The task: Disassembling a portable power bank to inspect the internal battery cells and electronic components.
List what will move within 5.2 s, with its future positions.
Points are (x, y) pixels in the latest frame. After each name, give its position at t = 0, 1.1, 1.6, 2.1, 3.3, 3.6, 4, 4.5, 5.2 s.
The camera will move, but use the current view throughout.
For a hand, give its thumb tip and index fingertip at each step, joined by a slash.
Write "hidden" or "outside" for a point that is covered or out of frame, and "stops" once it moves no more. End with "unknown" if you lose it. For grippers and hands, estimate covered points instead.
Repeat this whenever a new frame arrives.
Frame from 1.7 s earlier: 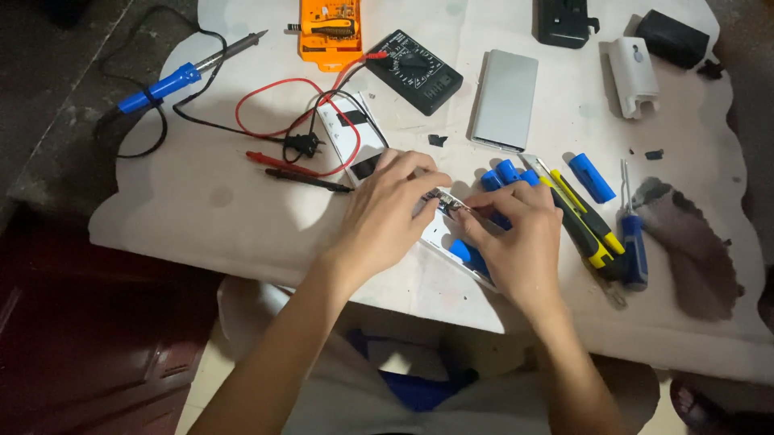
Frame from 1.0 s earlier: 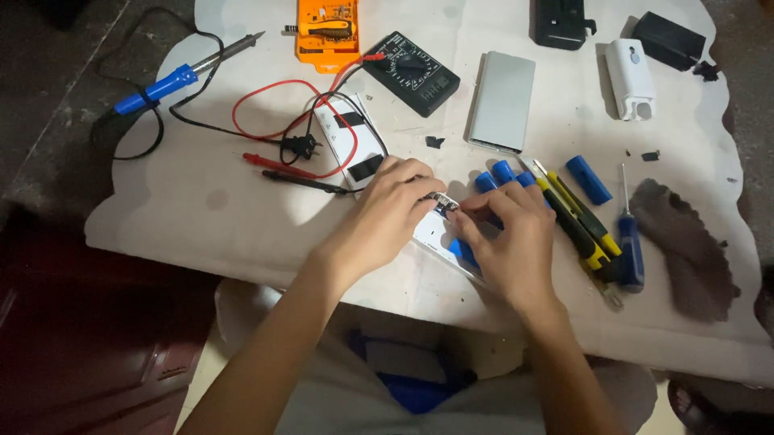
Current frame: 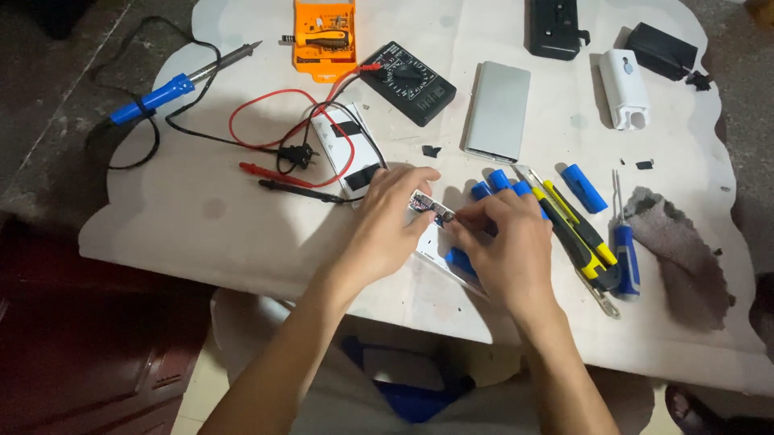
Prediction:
left hand: (430, 214)/(437, 176) (420, 197)/(427, 184) (417, 212)/(425, 189) (419, 210)/(419, 210) (427, 207)/(434, 193) (429, 206)/(433, 196) (422, 205)/(432, 182) (421, 210)/(431, 188) (426, 204)/(417, 202)

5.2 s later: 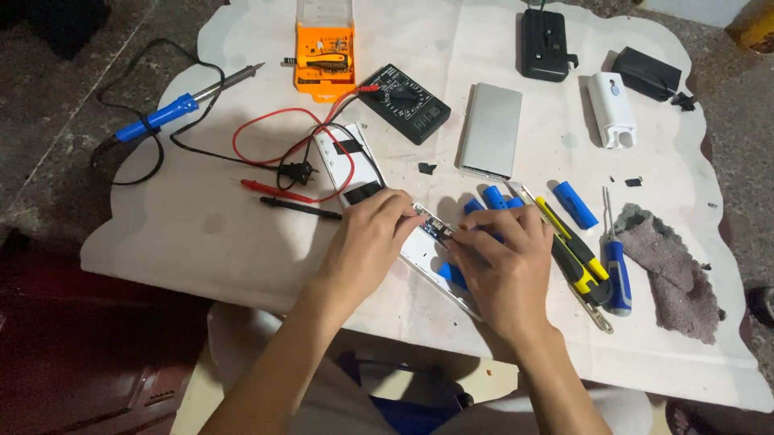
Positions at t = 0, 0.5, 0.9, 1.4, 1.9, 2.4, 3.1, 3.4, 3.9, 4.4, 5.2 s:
small circuit board with wires: (435, 228) (434, 226) (434, 227) (435, 227) (432, 224) (432, 220) (433, 220) (434, 220) (439, 224) (464, 280) (474, 298)
left hand: (420, 218)/(412, 216) (420, 219)/(410, 218) (423, 217)/(410, 217) (429, 214)/(412, 222) (429, 225)/(416, 230) (428, 220)/(412, 222) (418, 219)/(412, 219) (419, 217)/(414, 217) (427, 217)/(413, 217) (492, 303)/(469, 237) (501, 291)/(506, 283)
right hand: (453, 238)/(455, 234) (447, 240)/(453, 237) (449, 238)/(452, 232) (449, 236)/(453, 231) (450, 238)/(455, 229) (448, 238)/(456, 232) (448, 239)/(456, 237) (450, 237)/(459, 237) (461, 231)/(466, 230) (509, 277)/(499, 268) (529, 271)/(519, 276)

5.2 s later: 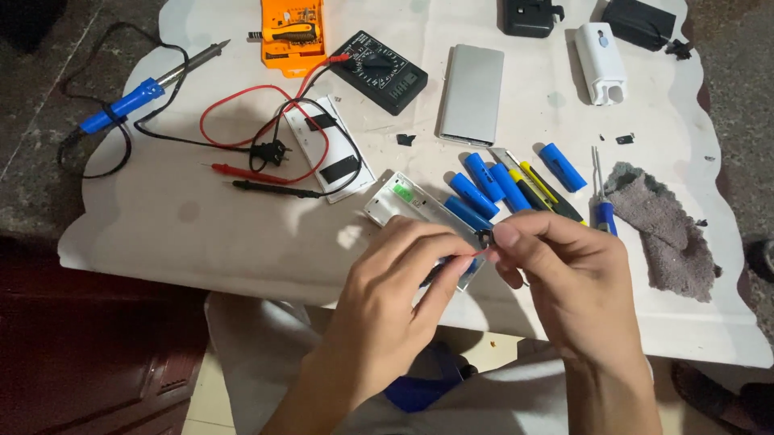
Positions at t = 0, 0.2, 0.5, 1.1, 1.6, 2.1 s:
small circuit board with wires: (440, 266) (440, 263) (431, 251) (415, 229) stops
scrap of black tape: (486, 237) (524, 224) (620, 188) (730, 221) (695, 222) (694, 204)
left hand: (467, 256)/(471, 247) (462, 263)/(465, 256) (442, 246)/(453, 241) (438, 241)/(443, 229) (394, 232)/(388, 219) (398, 230)/(382, 205)
right hand: (503, 235)/(494, 242) (533, 221)/(531, 242) (640, 183)/(634, 221) (749, 224)/(736, 215) (705, 227)/(708, 227) (704, 228)/(707, 220)

